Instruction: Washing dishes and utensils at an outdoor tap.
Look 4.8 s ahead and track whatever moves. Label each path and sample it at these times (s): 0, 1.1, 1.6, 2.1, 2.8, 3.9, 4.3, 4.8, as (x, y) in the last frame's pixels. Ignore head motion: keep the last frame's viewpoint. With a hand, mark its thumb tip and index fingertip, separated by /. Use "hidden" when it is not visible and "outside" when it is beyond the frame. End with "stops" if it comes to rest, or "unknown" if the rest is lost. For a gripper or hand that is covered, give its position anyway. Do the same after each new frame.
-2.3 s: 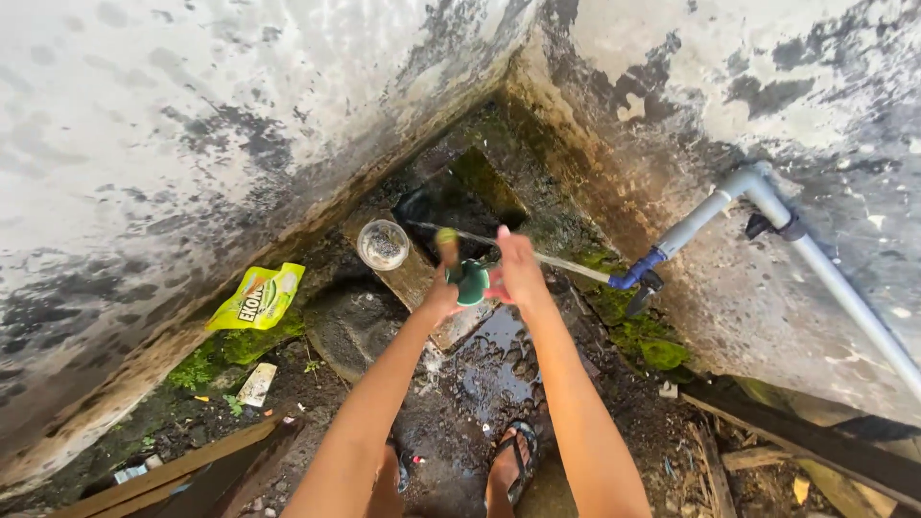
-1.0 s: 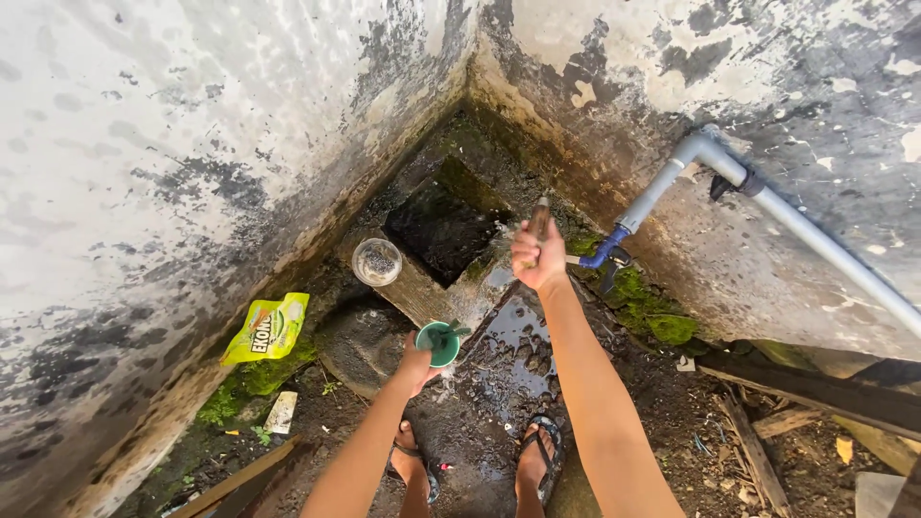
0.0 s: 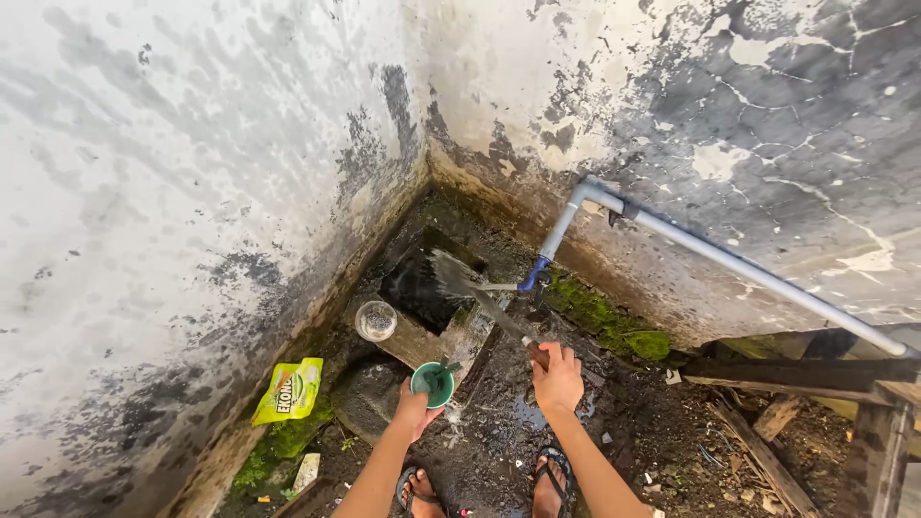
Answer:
green plastic cup: (432, 384) (453, 325) (460, 302) (461, 309) (536, 366) (693, 468) (733, 496) outside
wooden-handled kitchen knife: (511, 325) (499, 292) (539, 341) (542, 350) (570, 365) outside outside outside
bunch of metal spoons: (442, 371) (457, 323) (469, 290) (462, 292) (532, 346) (666, 433) (701, 459) outside
left hand: (426, 395)/(410, 377) (444, 335)/(428, 318) (449, 311)/(442, 297) (449, 318)/(454, 304) (515, 370)/(525, 365) (642, 453)/(641, 450) (677, 477)/(671, 472) outside
right hand: (533, 363)/(545, 348) (506, 278)/(490, 284) (528, 377)/(541, 386) (534, 378)/(524, 389) (556, 399)/(544, 400) outside outside outside

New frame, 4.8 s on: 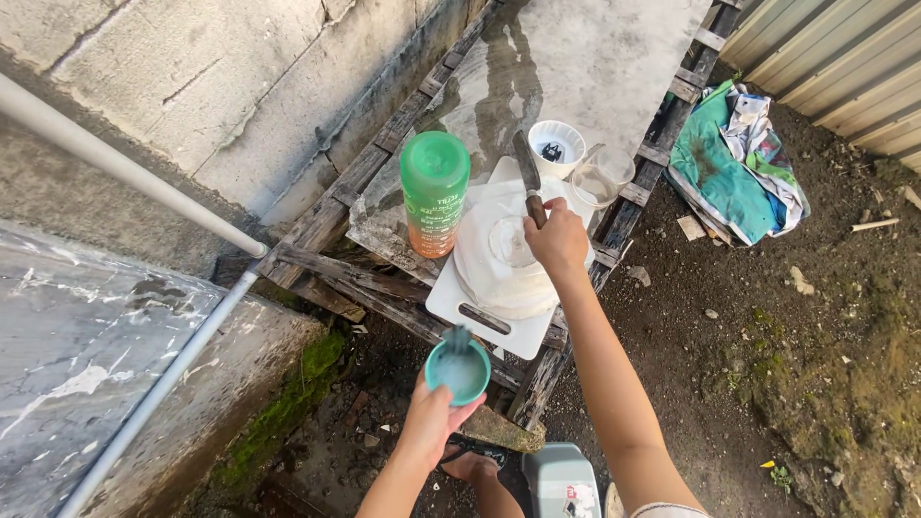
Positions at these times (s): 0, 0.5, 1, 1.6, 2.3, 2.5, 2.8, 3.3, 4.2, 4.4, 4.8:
green plastic cup: (458, 371) (500, 316) (316, 493) outside outside outside outside outside stops
wooden-handled kitchen knife: (530, 178) (533, 181) (551, 193) stops
bunch of metal spoons: (456, 342) (501, 282) (360, 420) outside outside outside outside outside outside outside outside
left hand: (449, 393)/(443, 360) (487, 338)/(486, 303) (377, 464)/(371, 422) outside outside outside outside outside outside outside outside
right hand: (526, 221)/(549, 209) (529, 223)/(562, 199) (329, 443)/(322, 426) outside outside outside outside outside outside outside outside

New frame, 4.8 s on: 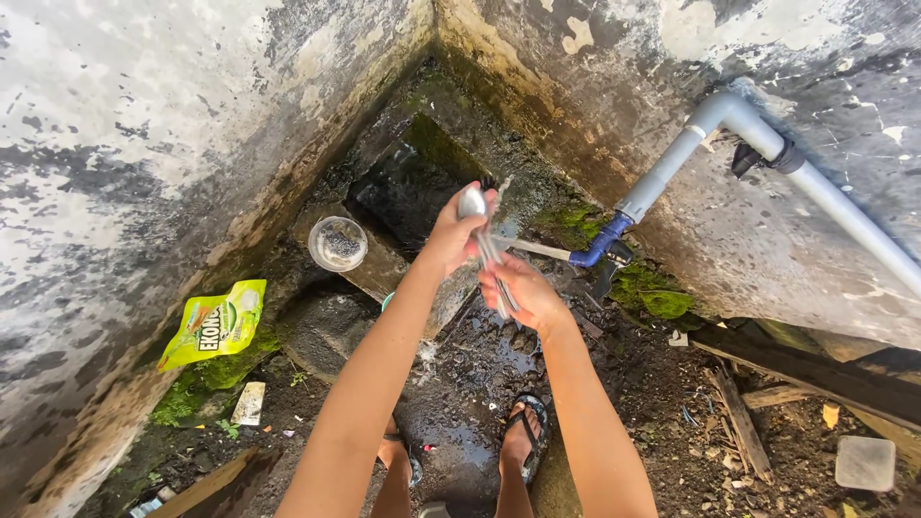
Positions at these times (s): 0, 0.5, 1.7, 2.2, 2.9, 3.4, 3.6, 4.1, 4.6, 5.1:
bunch of metal spoons: (486, 248) (499, 214) (511, 260) outside outside outside outside outside hidden hidden
left hand: (489, 213)/(486, 185) (502, 218)/(512, 217) (525, 275)/(530, 283) outside outside outside outside outside outside (429, 324)/(426, 301)
right hand: (487, 258)/(468, 254) (498, 253)/(517, 212) (529, 279)/(514, 278) outside outside outside outside outside outside (445, 323)/(444, 289)

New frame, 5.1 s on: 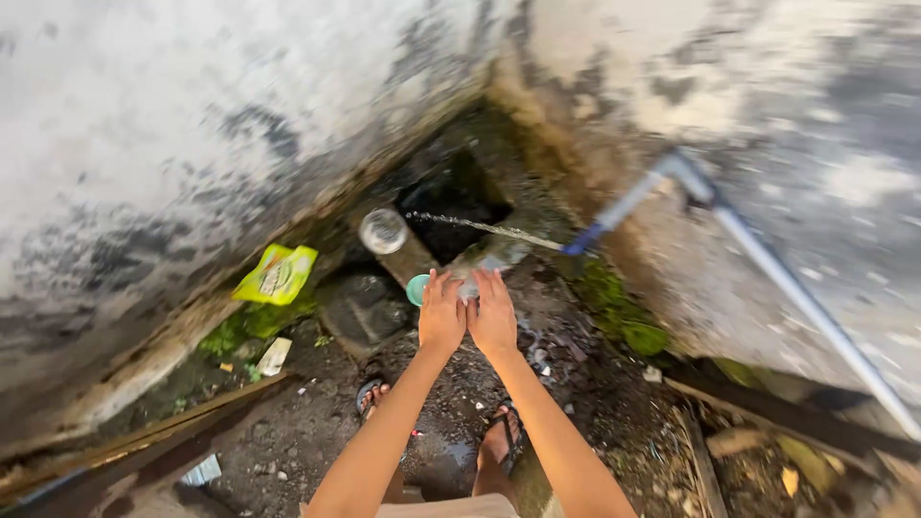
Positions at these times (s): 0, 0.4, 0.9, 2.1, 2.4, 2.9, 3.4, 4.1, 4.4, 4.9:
green plastic cup: (419, 289) (438, 288) (485, 223) (555, 247) (547, 250) (554, 234) (550, 258) (536, 247) (552, 250) (521, 239)
left hand: (458, 300)/(459, 281) (423, 319)/(414, 299) (466, 263)/(444, 252) (537, 243)/(534, 227) (540, 236)/(544, 234) (565, 241)/(539, 201) (539, 290)/(549, 236) (555, 258)/(566, 221) (540, 278)/(550, 228) (517, 267)/(515, 218)
right hand: (472, 301)/(477, 271) (431, 311)/(442, 263) (493, 227)/(512, 202) (566, 243)/(557, 230) (523, 263)/(566, 233) (577, 229)/(544, 217) (553, 285)/(562, 275) (583, 236)/(547, 230) (534, 257)/(570, 233) (575, 249)/(569, 238)

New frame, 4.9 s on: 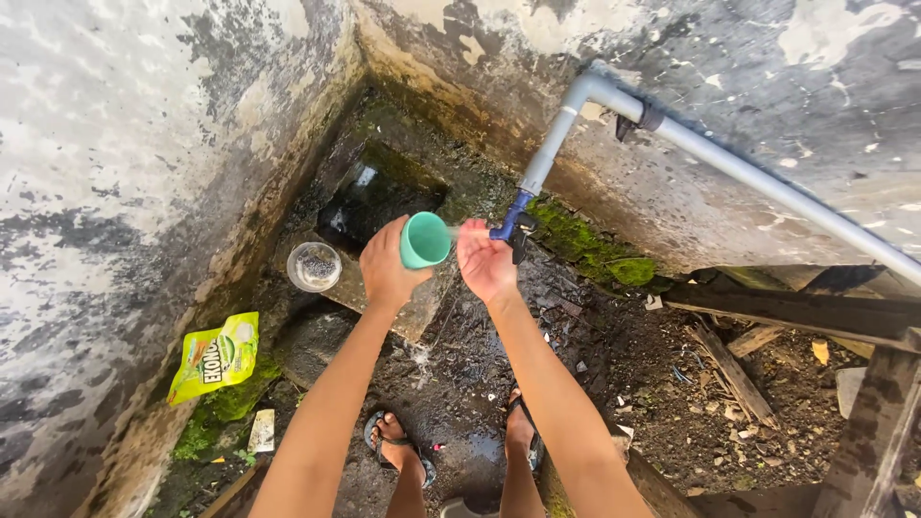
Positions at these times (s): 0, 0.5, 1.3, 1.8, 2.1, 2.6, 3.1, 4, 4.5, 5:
green plastic cup: (424, 240) (468, 236) (413, 224) (458, 239) (462, 230) (447, 221) (472, 276) outside outside outside
black tap handle: (521, 237) (521, 237) (521, 237) (513, 238) (527, 226) (528, 220) (509, 215) hidden hidden hidden
left hand: (432, 272)/(408, 219) (468, 269)/(457, 211) (419, 256)/(397, 198) (458, 266)/(445, 209) (469, 222)/(457, 218) (426, 198)/(454, 222) (474, 266)/(453, 278) outside outside outside
right hand: (490, 229)/(479, 220) (539, 238)/(518, 238) (484, 218)/(468, 212) (524, 221)/(503, 229) (504, 243)/(520, 229) (518, 243)/(534, 222) (509, 258)/(516, 254) outside outside outside

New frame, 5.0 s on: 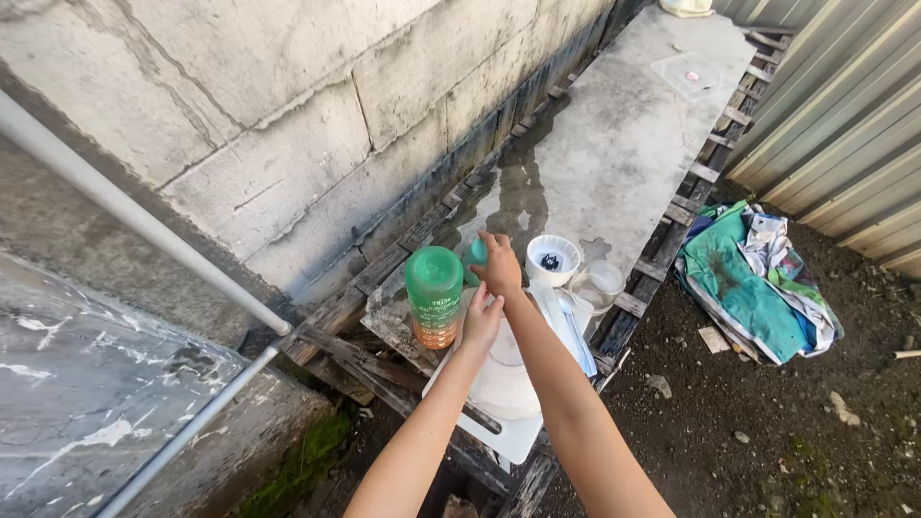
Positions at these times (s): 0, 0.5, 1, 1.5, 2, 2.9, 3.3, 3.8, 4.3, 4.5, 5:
green plastic cup: (478, 253) (464, 277) hidden hidden hidden hidden hidden hidden hidden hidden hidden
left hand: (504, 297)/(487, 279) (460, 391)/(456, 360) outside outside outside outside outside outside outside outside outside
right hand: (473, 268)/(485, 229) (487, 318)/(503, 304) outside outside outside outside outside outside outside outside outside

